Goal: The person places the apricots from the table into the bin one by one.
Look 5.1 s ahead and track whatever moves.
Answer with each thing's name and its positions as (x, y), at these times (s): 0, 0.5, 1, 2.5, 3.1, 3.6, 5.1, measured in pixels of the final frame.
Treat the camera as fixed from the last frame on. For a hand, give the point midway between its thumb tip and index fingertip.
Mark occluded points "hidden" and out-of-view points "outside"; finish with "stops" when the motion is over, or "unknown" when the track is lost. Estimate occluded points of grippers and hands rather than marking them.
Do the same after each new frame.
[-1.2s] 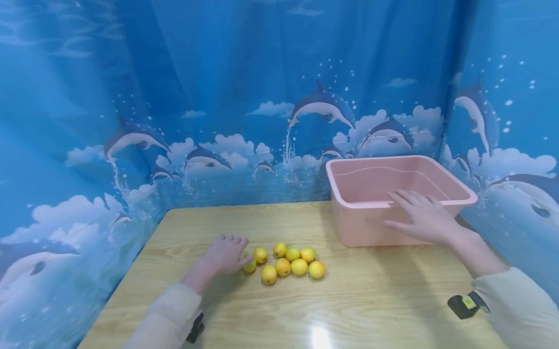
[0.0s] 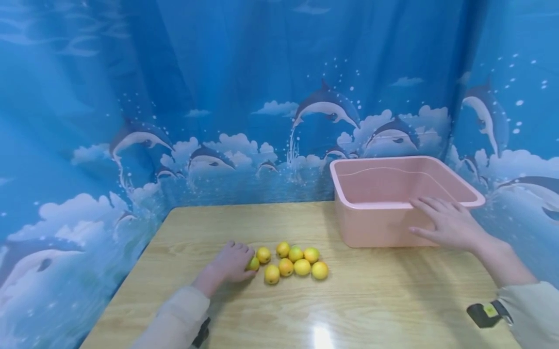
greenish-yellow apricot: (253, 264) (251, 259) (258, 240) (303, 205) (325, 191) (347, 188) hidden
left hand: (252, 266) (250, 262) (258, 244) (299, 206) (324, 191) (346, 187) (346, 188)

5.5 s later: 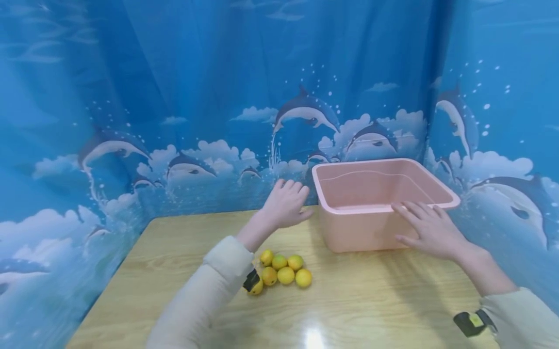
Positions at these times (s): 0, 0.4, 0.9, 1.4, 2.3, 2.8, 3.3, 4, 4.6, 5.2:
orange-yellow apricot: (303, 278) (303, 278) (303, 278) (303, 278) (305, 277) (305, 277) (304, 263) (304, 238) (312, 215) (327, 197)
left hand: (309, 205) (297, 222) (297, 256) (300, 275) (302, 278) (305, 276) (303, 265) (304, 241) (313, 217) (328, 198)

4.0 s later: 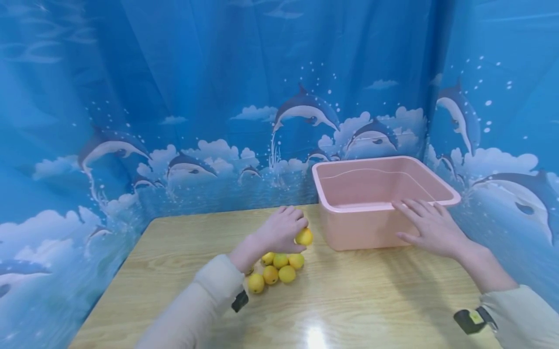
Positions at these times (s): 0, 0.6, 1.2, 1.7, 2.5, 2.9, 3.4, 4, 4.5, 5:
orange-yellow apricot: (304, 237) (312, 214) (327, 196) (341, 191) hidden hidden hidden hidden hidden hidden
left hand: (304, 240) (313, 216) (328, 197) (340, 192) (330, 196) (313, 210) (302, 229) (295, 250) (298, 257) (297, 260)

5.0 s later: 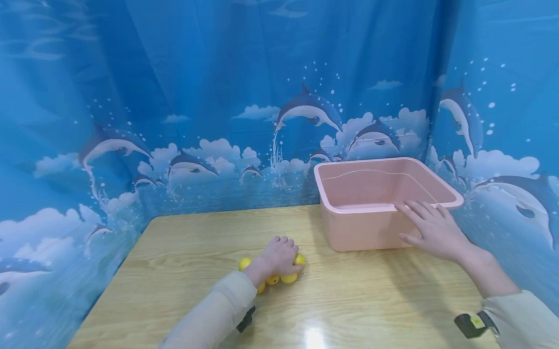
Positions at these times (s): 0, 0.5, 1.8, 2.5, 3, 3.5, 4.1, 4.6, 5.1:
yellow apricot: (300, 261) (301, 259) (301, 229) (309, 207) (324, 196) (343, 195) hidden hidden hidden
left hand: (299, 260) (301, 261) (301, 232) (310, 210) (325, 198) (343, 197) (349, 195) (333, 195) (309, 201)

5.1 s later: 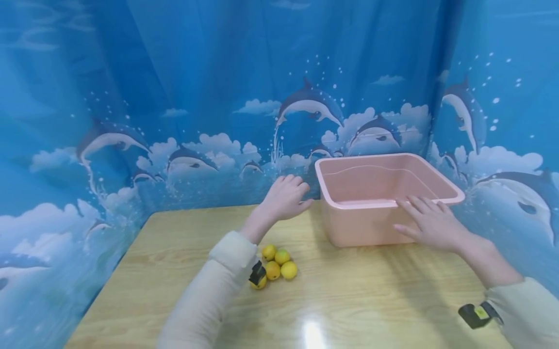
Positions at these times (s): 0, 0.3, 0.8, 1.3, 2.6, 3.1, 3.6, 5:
yellow apricot: (289, 270) (289, 270) (289, 270) (289, 270) (290, 270) (290, 271) (292, 270) (304, 226)
left hand: (310, 197) (299, 204) (279, 223) (281, 238) (290, 270) (290, 272) (292, 270) (304, 229)

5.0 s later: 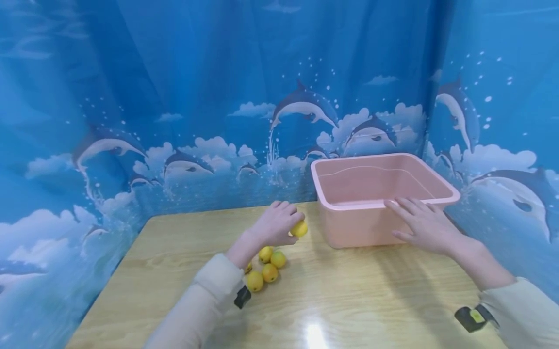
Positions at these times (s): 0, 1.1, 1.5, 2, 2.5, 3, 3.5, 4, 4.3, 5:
yellow apricot: (299, 228) (328, 191) (343, 191) (364, 195) (387, 199) stops
left hand: (300, 231) (330, 192) (344, 192) (346, 191) (330, 200) (297, 214) (282, 232) (275, 251) (276, 256) (278, 261)

